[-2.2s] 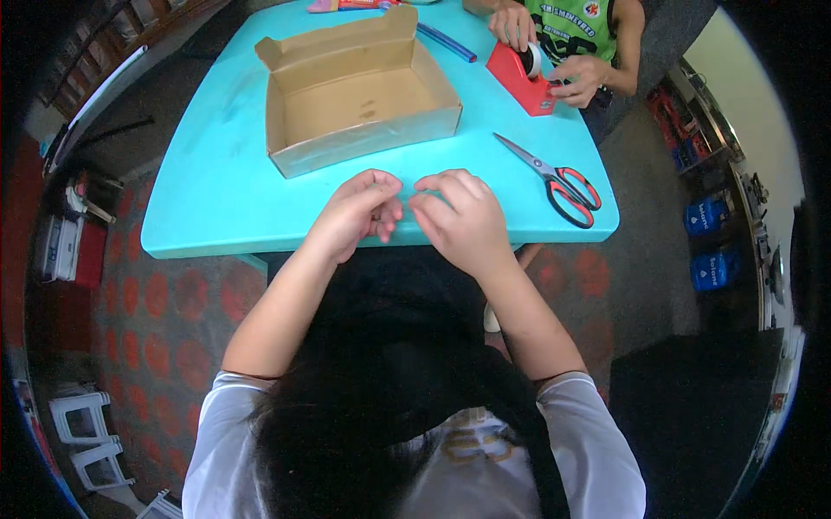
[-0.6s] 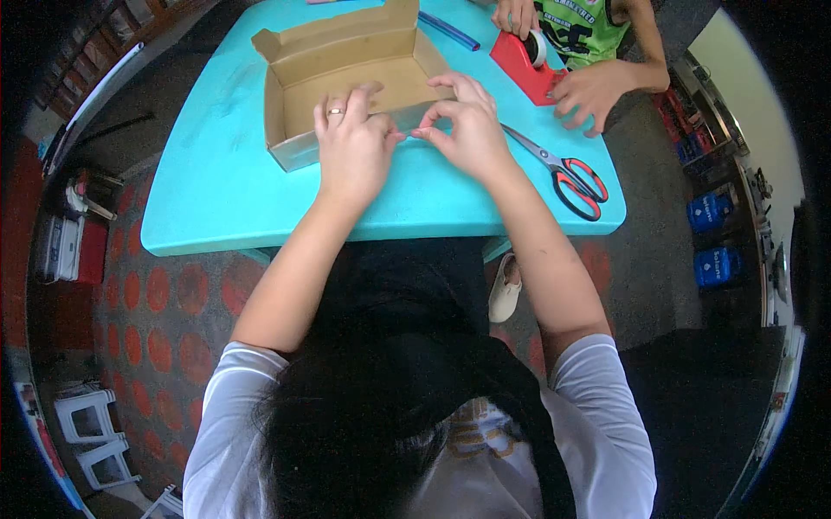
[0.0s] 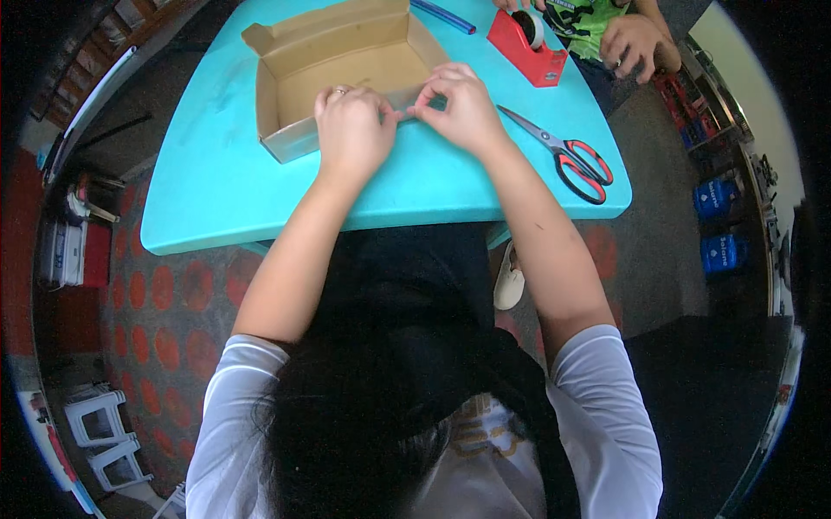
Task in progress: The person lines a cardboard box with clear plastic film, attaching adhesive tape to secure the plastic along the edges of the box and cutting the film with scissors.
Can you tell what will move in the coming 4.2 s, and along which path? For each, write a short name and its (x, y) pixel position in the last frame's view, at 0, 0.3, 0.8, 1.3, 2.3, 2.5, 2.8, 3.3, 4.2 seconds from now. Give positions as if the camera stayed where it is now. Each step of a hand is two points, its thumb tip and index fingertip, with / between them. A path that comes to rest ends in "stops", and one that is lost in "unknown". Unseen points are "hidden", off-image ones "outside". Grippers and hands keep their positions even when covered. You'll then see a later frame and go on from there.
brown cardboard box with clear film: (345, 71) (346, 74) (343, 78) (342, 77) (347, 67) (340, 62) (333, 56) (354, 64) (353, 85)
piece of clear tape: hidden hidden hidden hidden hidden hidden (542, 88) (540, 87) (405, 265)
left hand: (393, 115)/(384, 115) (394, 112)/(383, 114) (390, 105)/(368, 110) (389, 106)/(366, 84) (270, 136)/(265, 125) (254, 109)/(252, 111) (241, 101)/(237, 106) (289, 129)/(279, 131) (395, 247)/(404, 259)
right hand: (415, 109)/(425, 105) (413, 106)/(424, 101) (412, 100)/(432, 87) (415, 98)/(430, 79) (541, 76)/(556, 68) (531, 80)/(548, 75) (533, 87)/(545, 90) (535, 91)/(540, 93) (408, 297)/(407, 289)

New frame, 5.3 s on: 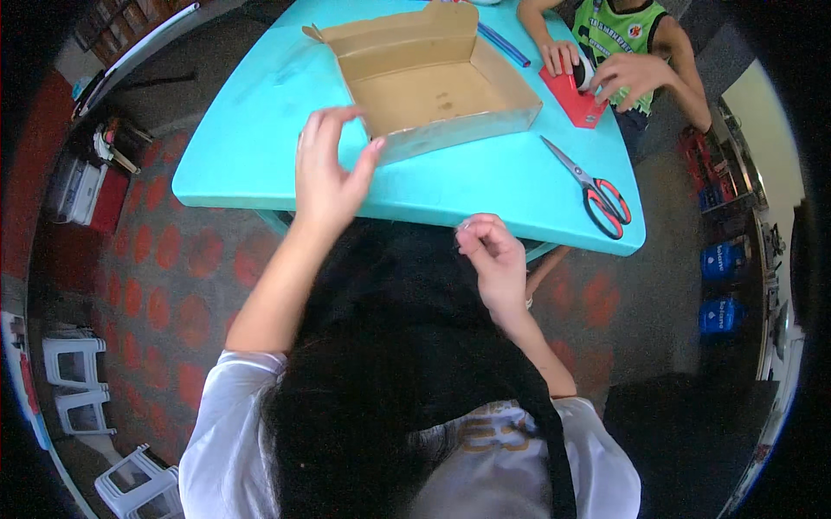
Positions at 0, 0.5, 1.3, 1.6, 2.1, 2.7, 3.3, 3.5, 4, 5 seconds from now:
brown cardboard box with clear film: (431, 91) (429, 99) (490, 126) (490, 126) (490, 126) (488, 127) (475, 123) stops
piece of clear tape: (462, 227) (423, 217) (447, 226) (457, 241) (453, 223) (452, 191) (440, 189) (436, 187) (436, 186) hidden
left hand: (385, 149)/(369, 121) (385, 160)/(378, 144) (444, 235)/(447, 222) (443, 238)/(446, 235) (436, 230)/(437, 218) (436, 203)/(438, 182) (422, 198)/(418, 166) (417, 195)/(417, 170) (419, 195)/(426, 171) (411, 189)/(429, 144)
right hand: (455, 237)/(455, 230) (443, 218)/(423, 216) (428, 282)/(420, 240) (461, 271)/(464, 223) (472, 223)/(483, 217) (471, 185)/(483, 174) (450, 183)/(470, 175) (448, 182)/(465, 172) (449, 180)/(466, 176) (444, 183)/(464, 164)

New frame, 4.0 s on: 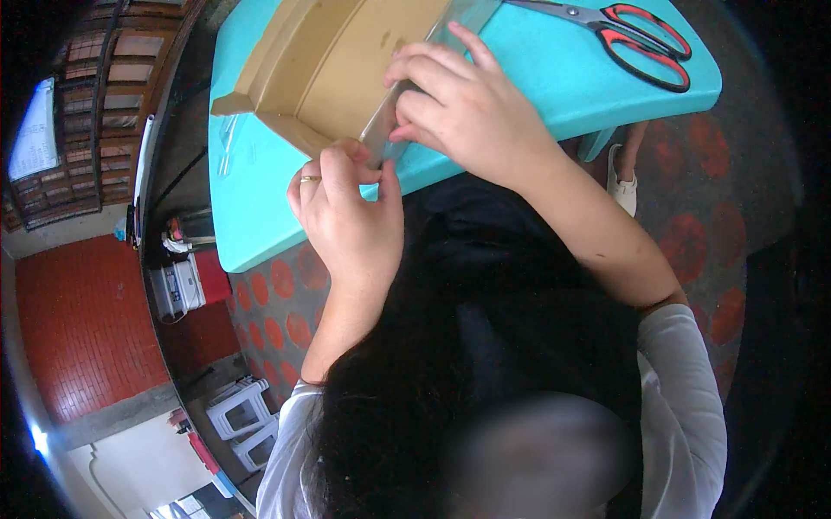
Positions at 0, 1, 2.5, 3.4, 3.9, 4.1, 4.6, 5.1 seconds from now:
brown cardboard box with clear film: (356, 62) (357, 68) (332, 67) (301, 78) (298, 76) (301, 75) (331, 65) (343, 72)
left hand: (386, 168)/(360, 149) (371, 169)/(328, 128) (369, 152)/(338, 92) (364, 161)/(348, 137) (241, 119)/(252, 109) (241, 93)/(258, 86) (257, 122)/(257, 113) (252, 111)/(255, 107)
right hand: (404, 132)/(421, 114) (400, 140)/(405, 104) (410, 110)/(400, 84) (388, 115)/(385, 92) (400, 122)/(384, 119) (385, 139)/(368, 143) outside outside

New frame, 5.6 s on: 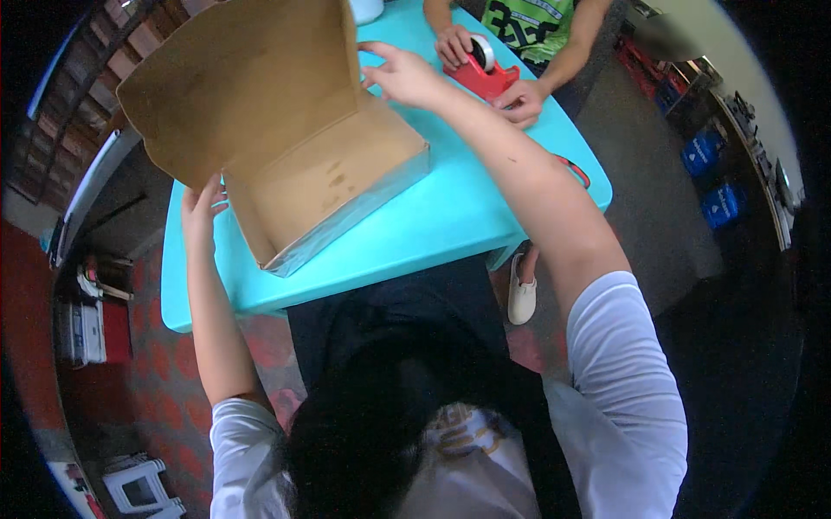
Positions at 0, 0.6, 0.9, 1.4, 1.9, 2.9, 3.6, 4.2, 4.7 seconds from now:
brown cardboard box with clear film: (299, 156) (302, 178) (306, 171) (307, 173) (313, 169) (296, 165) (298, 169) stops
red and black scissors: (574, 170) (574, 170) (574, 170) (574, 170) (574, 170) (533, 260) (509, 254) stops
left hand: (214, 175)/(215, 174) (230, 185)/(216, 170) (234, 194)/(226, 176) (229, 197)/(223, 180) (279, 188)/(267, 171) (380, 140)/(376, 119) (391, 148)/(386, 124) (400, 156)/(396, 133) (404, 159)/(396, 134)
right hand: (357, 75)/(358, 50) (416, 173)/(414, 162) (413, 174)/(413, 168) (409, 169)/(409, 168) (520, 173)/(524, 161) (542, 317)/(523, 280) (520, 314)/(498, 282) (520, 317)/(499, 287) (515, 311)/(499, 286)

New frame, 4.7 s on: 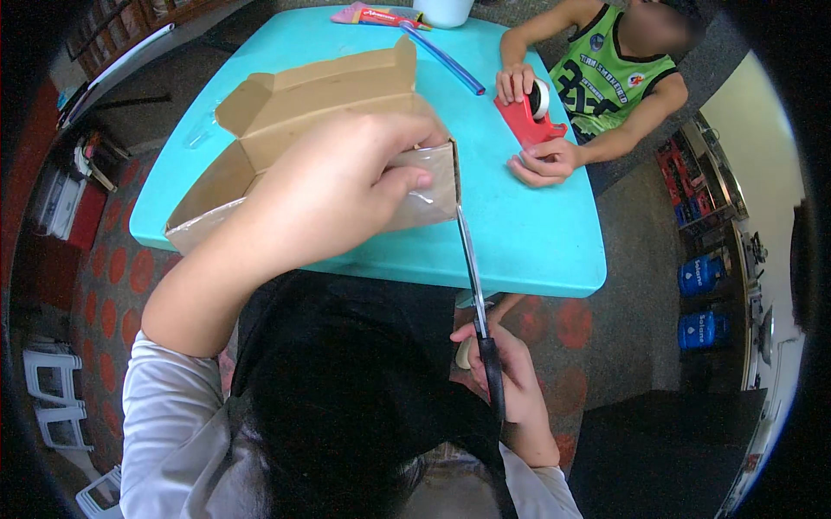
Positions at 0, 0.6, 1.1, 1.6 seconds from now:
red and black scissors: (482, 322) (473, 320) (473, 314) (466, 311)
left hand: (418, 177)/(422, 147) (405, 179)/(411, 152) (409, 191)/(414, 169) (408, 205)/(418, 184)
right hand: (465, 370)/(460, 338) (457, 367)/(450, 333) (458, 359)/(448, 328) (445, 348)/(438, 313)

